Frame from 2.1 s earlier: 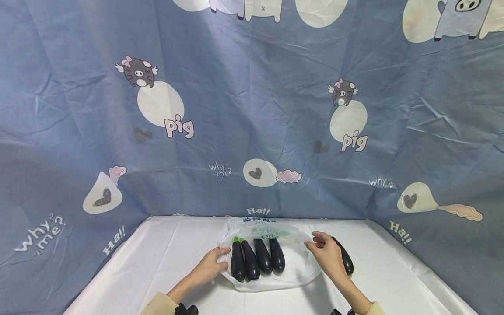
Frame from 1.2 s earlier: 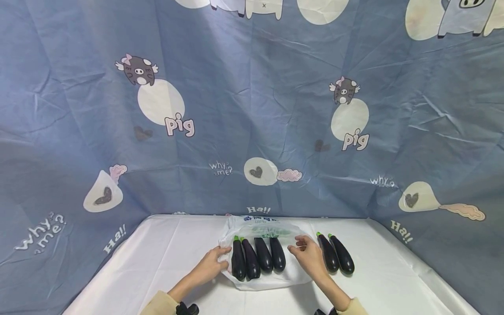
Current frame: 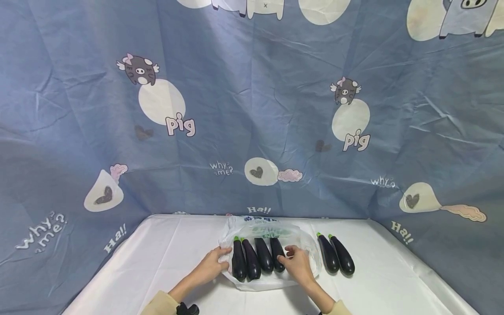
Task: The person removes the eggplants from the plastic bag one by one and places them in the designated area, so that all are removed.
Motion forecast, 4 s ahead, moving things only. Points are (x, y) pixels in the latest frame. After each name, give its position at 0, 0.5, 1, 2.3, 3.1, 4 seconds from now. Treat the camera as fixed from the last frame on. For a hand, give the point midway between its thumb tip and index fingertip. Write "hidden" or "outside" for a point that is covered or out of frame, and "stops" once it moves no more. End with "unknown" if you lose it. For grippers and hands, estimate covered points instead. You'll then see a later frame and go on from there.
dark purple eggplant: (278, 255) (278, 255) (278, 254) (282, 256) (286, 257) (292, 256)
right hand: (277, 253) (276, 253) (275, 256) (281, 256) (287, 258) (294, 257)

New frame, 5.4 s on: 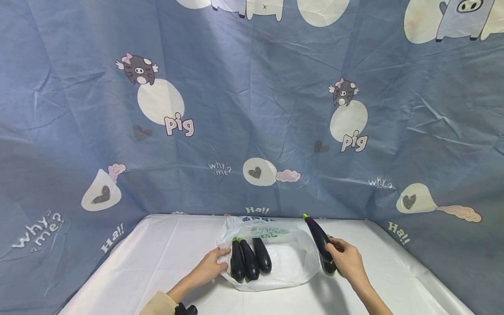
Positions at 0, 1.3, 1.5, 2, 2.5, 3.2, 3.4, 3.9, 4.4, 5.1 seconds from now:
dark purple eggplant: (320, 239) (347, 240) (349, 242) (354, 248) (354, 252) stops
right hand: (322, 242) (349, 243) (351, 244) (355, 251) (355, 254) (354, 259) (354, 259) (356, 258) (358, 257) (355, 248)

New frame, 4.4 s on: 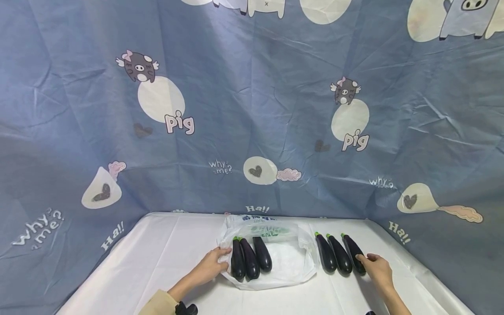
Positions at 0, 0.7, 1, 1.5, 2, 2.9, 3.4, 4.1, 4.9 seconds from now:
right hand: (359, 256) (356, 247) (348, 242) (336, 237) (322, 237) (286, 241) (276, 244) (262, 251) (259, 255)

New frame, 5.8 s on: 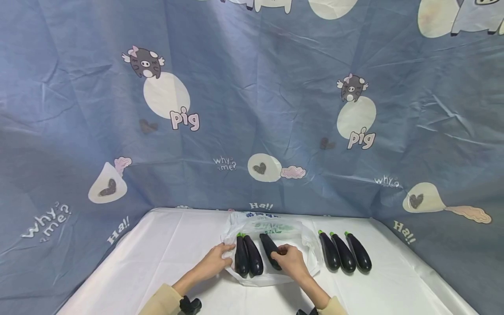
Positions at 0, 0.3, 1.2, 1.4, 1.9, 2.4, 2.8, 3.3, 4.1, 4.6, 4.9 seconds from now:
dark purple eggplant: (271, 251) (272, 252) (277, 253) (278, 253) (288, 244) (303, 240) (310, 239) (326, 234) (348, 231) (356, 235) (362, 237)
right hand: (270, 252) (271, 253) (278, 254) (279, 253) (289, 245) (304, 241) (313, 240) (327, 236) (349, 234) (357, 237) (363, 239)

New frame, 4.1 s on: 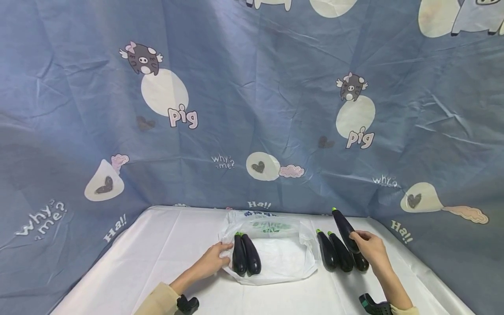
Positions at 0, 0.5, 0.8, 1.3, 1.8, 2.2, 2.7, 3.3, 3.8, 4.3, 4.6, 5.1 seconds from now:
dark purple eggplant: (346, 231) (354, 235) (359, 237) (367, 241) (370, 246) (370, 251) (369, 252) stops
right hand: (347, 233) (355, 237) (361, 238) (368, 242) (370, 248) (371, 253) (372, 256) (374, 253) (373, 243) (359, 237) (342, 236) (330, 237)

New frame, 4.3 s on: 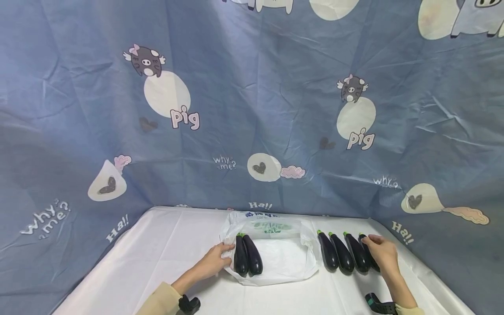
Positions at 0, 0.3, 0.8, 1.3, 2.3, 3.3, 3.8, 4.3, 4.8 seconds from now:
dark purple eggplant: (254, 255) (254, 255) (254, 255) (254, 255) (254, 255) (253, 254) (253, 255) (258, 256) (265, 259)
right hand: (360, 238) (343, 237) (330, 238) (309, 242) (263, 247) (251, 256) (250, 257) (257, 257) (265, 261)

